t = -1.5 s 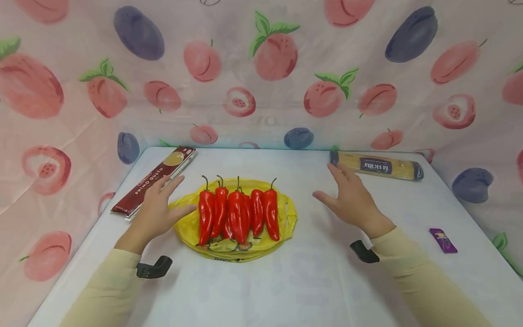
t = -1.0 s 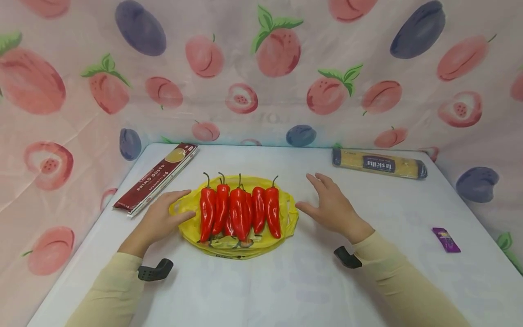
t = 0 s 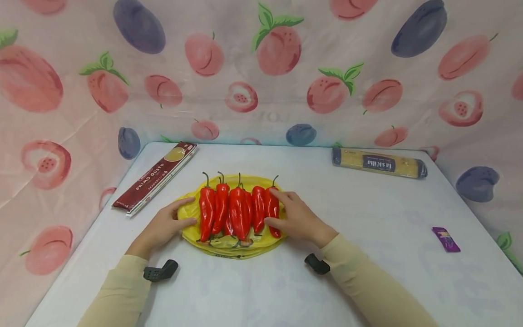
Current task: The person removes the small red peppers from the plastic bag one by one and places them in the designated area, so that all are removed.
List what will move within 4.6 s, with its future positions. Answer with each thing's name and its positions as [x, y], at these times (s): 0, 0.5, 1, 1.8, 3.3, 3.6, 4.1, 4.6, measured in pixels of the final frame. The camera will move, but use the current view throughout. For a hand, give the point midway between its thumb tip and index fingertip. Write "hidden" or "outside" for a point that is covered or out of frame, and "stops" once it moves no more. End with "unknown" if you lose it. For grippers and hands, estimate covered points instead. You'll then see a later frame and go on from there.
red pepper with stem: [272, 210] [272, 209] [272, 201] [318, 198] [393, 210] [399, 211] [406, 212] [406, 209]
right hand: [269, 205] [264, 207] [263, 199] [311, 195] [386, 208] [394, 209] [403, 210] [405, 210]

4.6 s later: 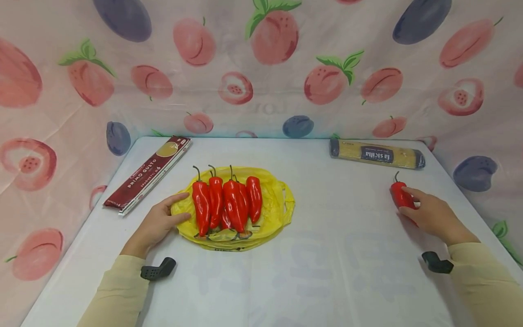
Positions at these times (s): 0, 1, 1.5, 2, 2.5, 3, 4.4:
right hand: [403, 202] [387, 183] [330, 184] [287, 190] [261, 198] [255, 200] [256, 196]

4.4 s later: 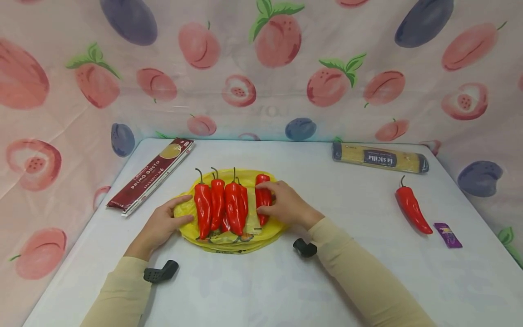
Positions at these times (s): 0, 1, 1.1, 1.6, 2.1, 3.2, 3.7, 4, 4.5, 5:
stemless red pepper: [263, 198] [302, 191] [310, 191] [339, 195] [363, 200] [382, 210] [385, 211] stops
right hand: [258, 199] [297, 192] [305, 191] [335, 195] [359, 199] [381, 209] [387, 211] stops

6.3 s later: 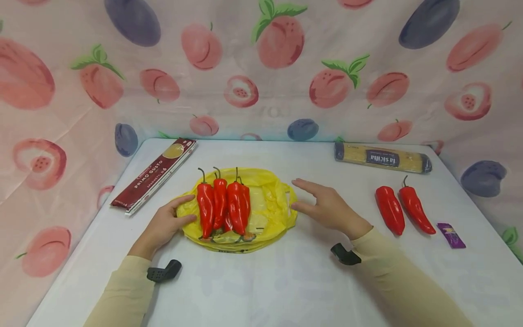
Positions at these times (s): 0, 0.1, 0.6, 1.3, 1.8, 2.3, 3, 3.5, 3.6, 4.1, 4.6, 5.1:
red pepper with stem: [237, 207] [237, 207] [237, 207] [237, 207] [237, 208] [235, 208] [235, 211] [244, 207] [249, 205] [275, 200] [307, 198] [332, 204]
right hand: [292, 193] [285, 195] [258, 205] [238, 207] [234, 208] [232, 210] [230, 208] [240, 203] [245, 201] [271, 195] [304, 193] [330, 200]

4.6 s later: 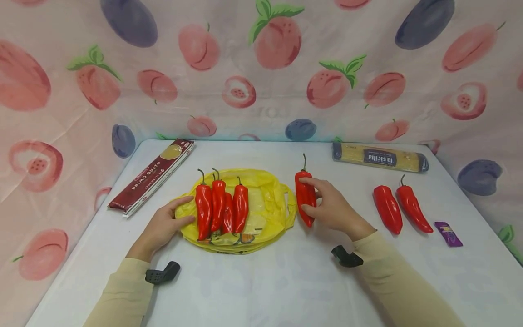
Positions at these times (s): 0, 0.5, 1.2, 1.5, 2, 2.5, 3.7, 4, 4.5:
red pepper with stem: [306, 198] [330, 204] [356, 211] [360, 212] [362, 210] [364, 209] stops
right hand: [302, 193] [328, 200] [351, 206] [355, 207] [361, 206] [363, 205] [340, 187] [309, 187] [269, 195]

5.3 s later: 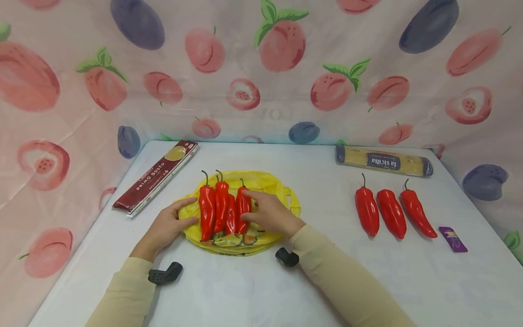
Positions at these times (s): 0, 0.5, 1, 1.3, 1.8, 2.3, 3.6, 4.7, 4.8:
red pepper with stem: [244, 210] [244, 210] [245, 209] [245, 210] [250, 211] [255, 210] [286, 192] [333, 205] [334, 207]
right hand: [243, 204] [239, 207] [240, 208] [240, 209] [246, 210] [250, 210] [285, 190] [328, 200] [330, 202]

